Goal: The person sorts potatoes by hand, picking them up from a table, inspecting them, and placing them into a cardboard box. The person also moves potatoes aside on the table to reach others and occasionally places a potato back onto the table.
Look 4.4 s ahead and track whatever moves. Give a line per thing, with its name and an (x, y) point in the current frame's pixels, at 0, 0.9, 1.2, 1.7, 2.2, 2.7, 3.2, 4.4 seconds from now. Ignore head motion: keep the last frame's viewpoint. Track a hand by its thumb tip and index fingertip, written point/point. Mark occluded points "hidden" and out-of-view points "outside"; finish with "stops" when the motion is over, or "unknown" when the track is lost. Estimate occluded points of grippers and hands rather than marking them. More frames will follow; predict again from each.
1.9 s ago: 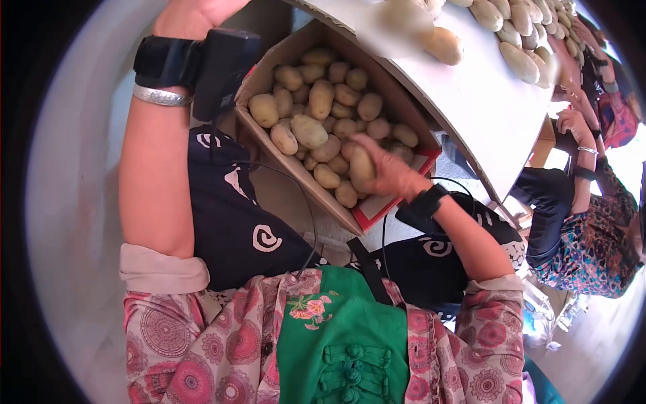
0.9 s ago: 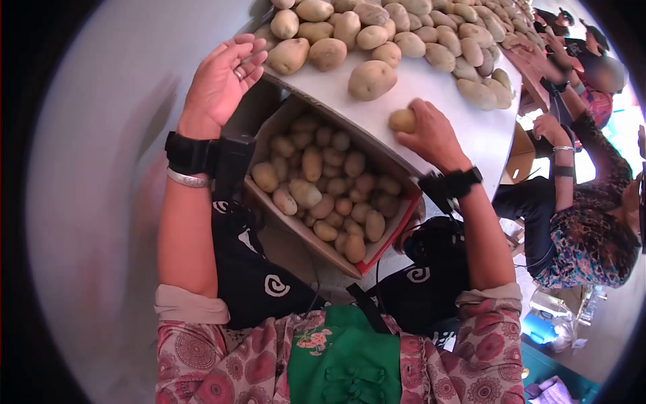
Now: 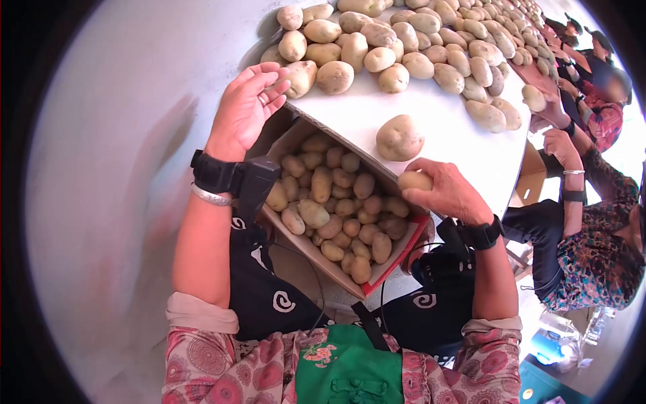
large potato: (400, 138) (384, 149) (402, 161) (420, 152) (420, 153) (420, 153) hidden hidden
left hand: (270, 73)/(275, 68) (305, 108)/(307, 101) (309, 113)/(311, 104) (323, 113)/(325, 105) (319, 113)/(321, 104) (318, 112)/(318, 104) (324, 108)/(325, 98) (278, 72)/(253, 68)
right hand: (411, 193)/(413, 178) (375, 166)/(390, 124) (398, 168)/(413, 147) (424, 150)/(437, 147) (417, 166)/(419, 142) (416, 170)/(425, 143) (397, 187)/(400, 164) (380, 227)/(381, 217)

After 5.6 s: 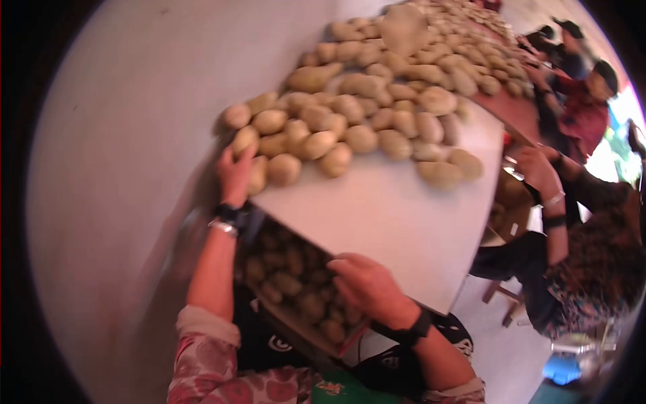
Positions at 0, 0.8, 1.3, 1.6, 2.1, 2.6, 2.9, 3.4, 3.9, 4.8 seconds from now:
oval yellow potato: (336, 160) (336, 160) (324, 138) (325, 145) (332, 224) (342, 219) (345, 218) (316, 253) (290, 289) hidden
large oblong potato: (244, 141) (249, 144) (250, 148) (253, 150) (256, 152) stops
left hand: (251, 146)/(246, 144) (248, 148)/(236, 145) (249, 157)/(239, 149) (271, 170)/(239, 151) (283, 184)/(246, 155) (223, 167)/(213, 166) (206, 165)/(209, 163) (208, 174)/(219, 167) (202, 173)/(215, 165) (216, 174)/(229, 163)
right hand: (340, 281)/(332, 265) (334, 247)/(334, 217) (311, 166)/(316, 133) (326, 165)/(317, 141) (334, 244)/(324, 223) (334, 237)/(337, 208) (335, 234)/(341, 205) (301, 275)/(300, 246) (278, 300)/(281, 294) (297, 296)/(295, 286)

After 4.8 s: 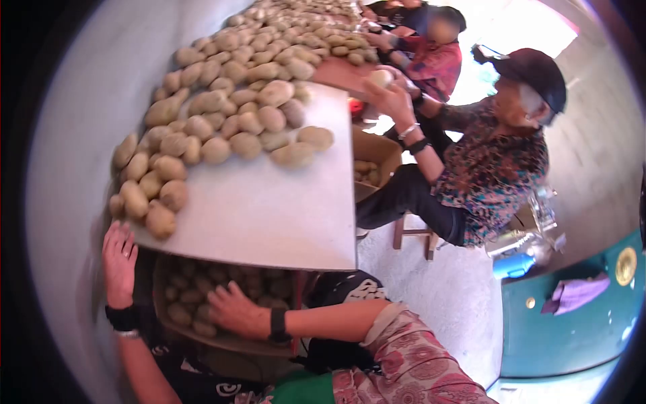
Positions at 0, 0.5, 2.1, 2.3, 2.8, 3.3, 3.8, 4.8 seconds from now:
oval yellow potato: hidden hidden hidden (132, 234) (359, 266) (255, 353) hidden hidden
lumpy potato: (160, 219) (160, 219) (160, 219) (160, 219) (160, 219) (160, 219) (160, 219) (180, 237)
left hand: (110, 234)/(116, 221) (117, 229)/(116, 220) (81, 265)/(87, 254) (80, 258)/(86, 248) (88, 249)/(94, 238) (87, 265)/(91, 247) (112, 244)/(103, 224) (193, 242)/(172, 217)

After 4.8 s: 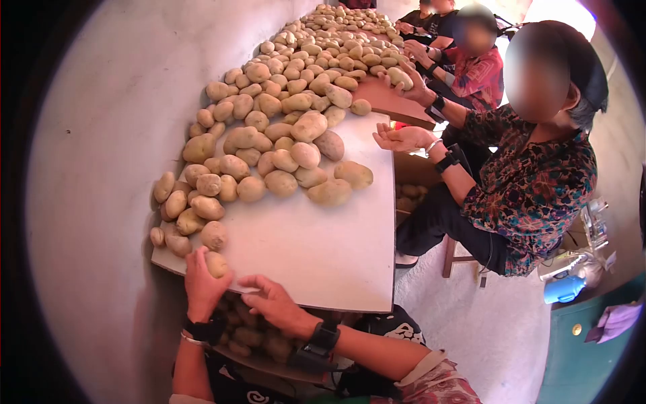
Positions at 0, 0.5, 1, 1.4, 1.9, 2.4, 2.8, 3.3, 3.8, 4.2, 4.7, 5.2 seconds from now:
lumpy potato: (215, 265) (254, 275) (248, 318) (266, 359) (302, 386) (289, 345) (296, 331) stops
round potato: (214, 235) (214, 235) (214, 235) (214, 253) (214, 260) (187, 275) (196, 273) (283, 324) stops
smooth oval potato: (207, 207) (207, 207) (207, 207) (207, 207) (207, 207) (207, 207) (207, 207) (207, 207) (207, 207) (202, 209) (238, 288) (291, 392)
left hand: (225, 271)/(206, 249) (239, 278)/(237, 261) (221, 269)/(207, 239) (220, 265)/(203, 243) (209, 277)/(197, 262) (156, 278)/(171, 278) (158, 279)/(179, 278) (190, 289)/(203, 287) (151, 288)/(152, 280) (146, 292)/(146, 286) (168, 299)/(170, 290) (145, 297)/(146, 290)
right hand: (242, 302)/(237, 288) (251, 297)/(245, 263) (255, 334)/(242, 304) (253, 354)/(245, 346) (266, 382)/(273, 381) (272, 364)/(262, 346) (267, 286)/(259, 284) (276, 272)/(268, 269) (212, 271)/(205, 244) (208, 226)/(192, 199) (240, 304)/(233, 281) (289, 402)/(287, 389)

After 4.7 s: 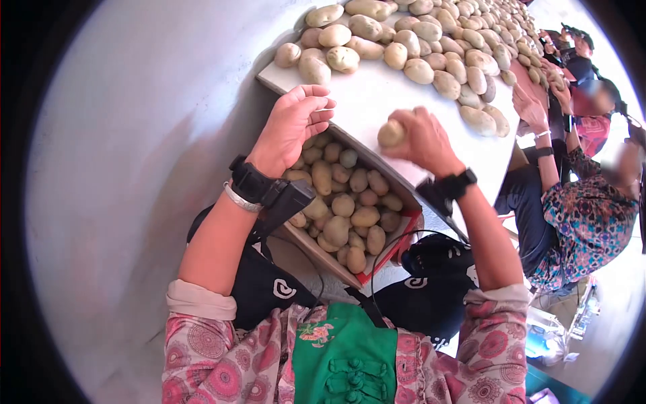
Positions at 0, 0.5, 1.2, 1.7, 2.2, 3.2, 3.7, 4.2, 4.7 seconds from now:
smooth oval potato: (392, 134) (362, 272) (339, 223) (325, 188) hidden hidden hidden hidden hidden
large oblong potato: (314, 67) (314, 67) (314, 67) (314, 67) (314, 67) (323, 72) (398, 137) (445, 181) (471, 180)
blemished yellow potato: (342, 59) (342, 59) (342, 59) (342, 59) (342, 59) (398, 99) (427, 126) (416, 179) (390, 140)
left hand: (321, 96)/(325, 91) (275, 83)/(281, 78) (285, 83)/(290, 79) (284, 83)/(290, 77) (259, 79)/(258, 70) (241, 86)/(240, 78) (265, 84)/(259, 77) (403, 164)/(398, 150) (403, 150)/(395, 134)
right hand: (390, 150)/(395, 124) (361, 282)/(354, 268) (337, 211)/(330, 210) (340, 200)/(340, 187) (337, 200)/(330, 188) (320, 92)/(344, 68) (393, 158)/(412, 130) (449, 185)/(426, 162) (482, 178)/(449, 154)

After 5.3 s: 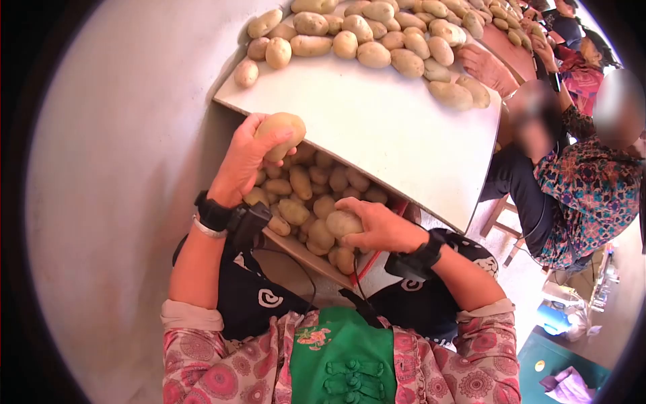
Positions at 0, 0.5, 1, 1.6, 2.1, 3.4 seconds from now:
pale oval potato: (345, 44) (345, 44) (345, 44) hidden hidden (319, 213)
left hand: (290, 131)/(284, 121) (332, 206)/(333, 180) (240, 111)/(240, 101) (194, 114)/(194, 104) (204, 114)/(208, 103) (257, 85)/(258, 79)
right hand: (347, 241)/(339, 213) (358, 196)/(350, 183) (367, 125)/(367, 100) (307, 62)/(312, 40) (306, 75)/(322, 62) (318, 221)/(313, 218)

